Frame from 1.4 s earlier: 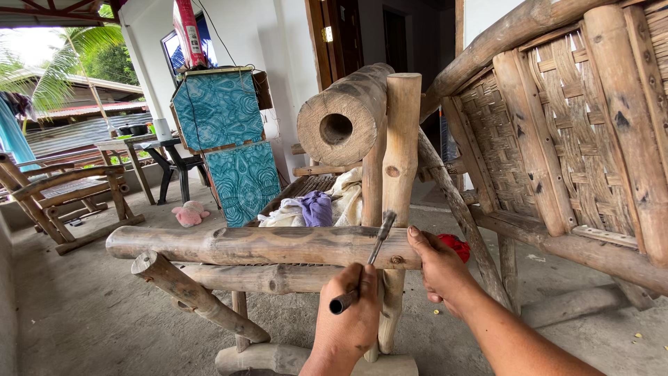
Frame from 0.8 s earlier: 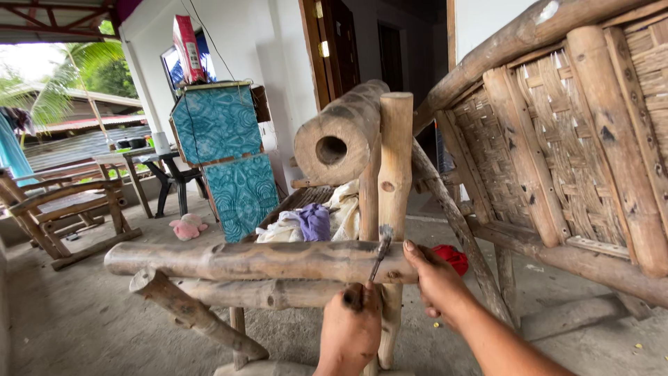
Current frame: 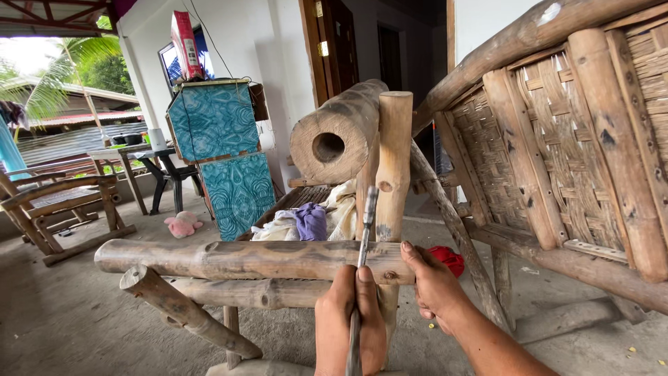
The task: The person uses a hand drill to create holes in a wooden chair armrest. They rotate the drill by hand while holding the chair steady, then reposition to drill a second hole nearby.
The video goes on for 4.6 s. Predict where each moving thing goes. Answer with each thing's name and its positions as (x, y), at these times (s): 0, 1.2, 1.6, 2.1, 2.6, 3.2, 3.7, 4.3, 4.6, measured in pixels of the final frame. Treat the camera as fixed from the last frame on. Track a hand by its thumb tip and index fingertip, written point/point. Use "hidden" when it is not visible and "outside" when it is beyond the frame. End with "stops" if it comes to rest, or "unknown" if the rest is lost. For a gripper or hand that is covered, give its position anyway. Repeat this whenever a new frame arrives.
Y-shaped metal socket wrench: (361, 266) (389, 357) (389, 356) (383, 356) (373, 355) (417, 367) (374, 345) (378, 328) (382, 341)
left hand: (361, 280)/(363, 299) (397, 340)/(404, 342) (394, 344)/(402, 341) (391, 343)/(398, 343) (378, 341)/(401, 335) (409, 367)/(387, 348) (384, 324)/(391, 323) (386, 315)/(394, 307) (391, 336)/(391, 318)

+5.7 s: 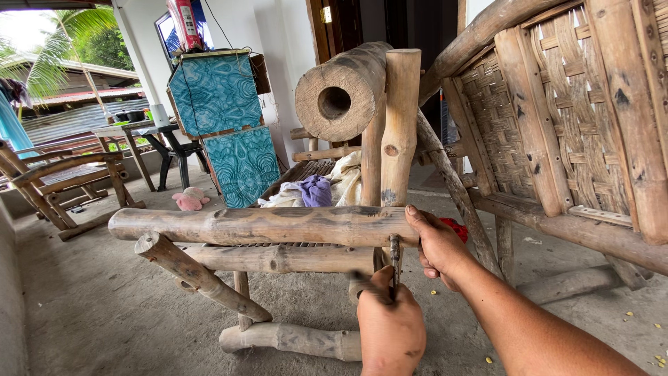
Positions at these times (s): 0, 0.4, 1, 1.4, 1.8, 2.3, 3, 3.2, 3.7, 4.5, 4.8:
Y-shaped metal socket wrench: (390, 292) (414, 313) (375, 302) (383, 300) (386, 307) (387, 295) (420, 303) (383, 304) (378, 305) (382, 302) (383, 298)
left hand: (399, 290)/(398, 273) (402, 312)/(387, 266) (383, 289)/(385, 276) (388, 292)/(388, 275) (385, 288)/(392, 273) (401, 283)/(396, 259) (409, 315)/(388, 270) (388, 285)/(384, 262) (386, 289)/(391, 273) (386, 286)/(390, 271) (391, 286)/(395, 267)

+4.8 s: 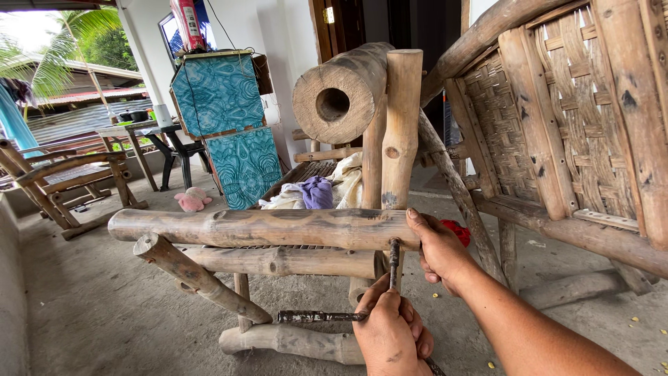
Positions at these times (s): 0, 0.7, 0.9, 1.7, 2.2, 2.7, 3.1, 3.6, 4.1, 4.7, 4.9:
Y-shaped metal socket wrench: (382, 305) (380, 307) (383, 297) (419, 304) (422, 307) (425, 310) (419, 321) (380, 303) (380, 304) (386, 312) (386, 316)
left hand: (391, 293)/(395, 272) (389, 289)/(392, 273) (393, 282)/(397, 267) (416, 320)/(385, 273) (409, 311)/(388, 265) (411, 313)/(390, 265) (414, 326)/(384, 273) (391, 292)/(395, 280) (385, 291)/(387, 275) stops

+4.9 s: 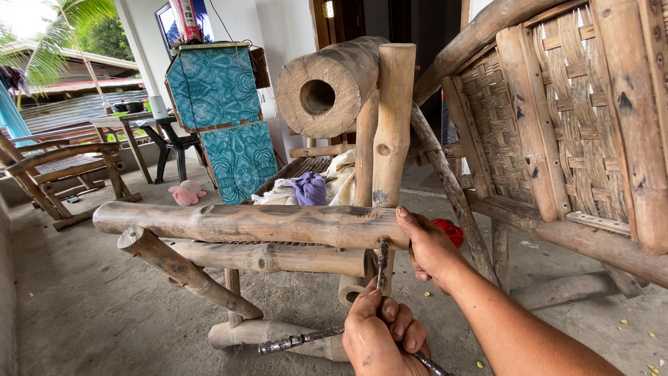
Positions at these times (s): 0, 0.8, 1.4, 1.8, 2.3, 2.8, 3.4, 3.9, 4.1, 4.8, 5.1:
Y-shaped metal socket wrench: (374, 316) (380, 314) (380, 314) (378, 312) (378, 310) (368, 304) (374, 292) (326, 270) (344, 267) (313, 297) (303, 354)
small rusty screw: hidden hidden hidden hidden hidden hidden hidden hidden hidden (413, 324) (360, 371)
left hand: (372, 295)/(379, 277) (373, 283)/(383, 292) (374, 293)/(381, 277) (372, 291)/(379, 272) (375, 284)/(385, 266) (377, 284)/(385, 271) (382, 287)/(383, 270) (336, 265)/(336, 246) (343, 273)/(336, 232) (322, 281)/(332, 272) (325, 353)/(322, 342)
right hand: (402, 211)/(394, 221) (403, 208)/(397, 219) (401, 209)/(396, 218) (402, 209)/(396, 219) (401, 211)/(398, 217) (400, 210)/(393, 219) (401, 210)/(400, 217) (400, 207)/(402, 213) (416, 212)/(412, 231) (420, 296)/(412, 308) (381, 342)/(348, 343)

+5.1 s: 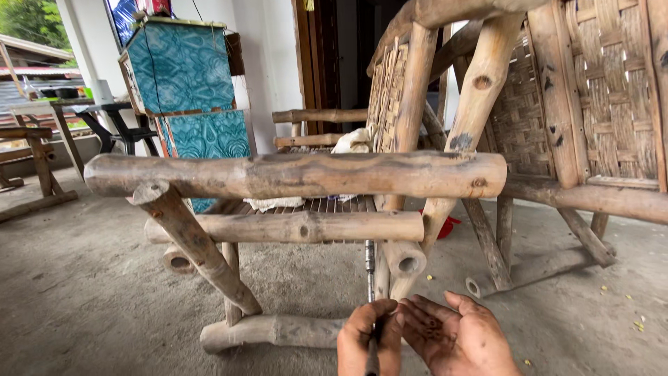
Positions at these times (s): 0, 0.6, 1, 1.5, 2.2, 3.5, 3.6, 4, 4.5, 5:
Y-shaped metal socket wrench: (373, 315) (344, 336) (340, 315) (317, 316) (305, 322) (312, 327) (312, 327) (312, 329) (335, 328) (333, 325)
small rusty screw: (432, 330) (400, 320) (379, 314) (351, 305) (340, 306) (344, 299) (344, 298) (337, 304) (358, 297) (357, 297)
left hand: (400, 311)/(393, 301) (374, 345)/(374, 325) (370, 330)/(371, 315) (345, 303)/(347, 299) (332, 310)/(334, 309) (340, 303)/(344, 295) (339, 302)/(345, 295) (330, 301)/(339, 298) (355, 298)/(362, 319) (350, 295)/(358, 315)
right hand: (451, 297)/(413, 303) (400, 289)/(355, 307) (388, 283)/(353, 298) (363, 305)/(345, 299) (358, 304)/(348, 304) (353, 301)/(349, 310) (354, 299)/(349, 311) (342, 308)/(339, 293) (365, 290)/(359, 298) (364, 297)/(359, 301)

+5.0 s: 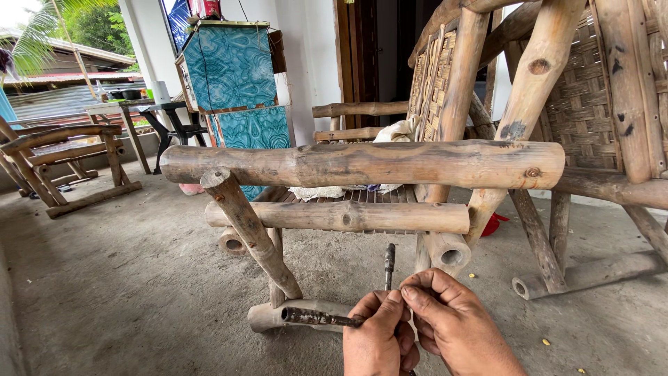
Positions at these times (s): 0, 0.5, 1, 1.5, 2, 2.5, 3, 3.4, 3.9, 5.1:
Y-shaped metal socket wrench: (376, 316) (367, 313) (367, 313) (375, 320) (378, 320) (380, 319) (380, 316) (345, 282) (270, 242) (218, 215)
small rusty screw: (401, 291) (399, 292) (402, 292) (408, 294) (405, 299) (409, 290) (405, 288) hidden hidden (232, 199)
left hand: (393, 288)/(401, 309) (386, 284)/(391, 304) (388, 284)/(390, 307) (395, 286)/(402, 318) (392, 295)/(407, 313) (401, 294)/(412, 309) (397, 288)/(404, 308) (357, 252)/(364, 265) (288, 209)/(289, 214) (234, 201)/(235, 198)
right hand: (408, 291)/(403, 296) (406, 294)/(395, 289) (406, 297)/(397, 291) (411, 296)/(405, 298) (414, 298)/(408, 297) (417, 284)/(409, 293) (417, 291)/(408, 292) (369, 255)/(358, 248) (308, 229)/(300, 193) (297, 173)/(319, 140)

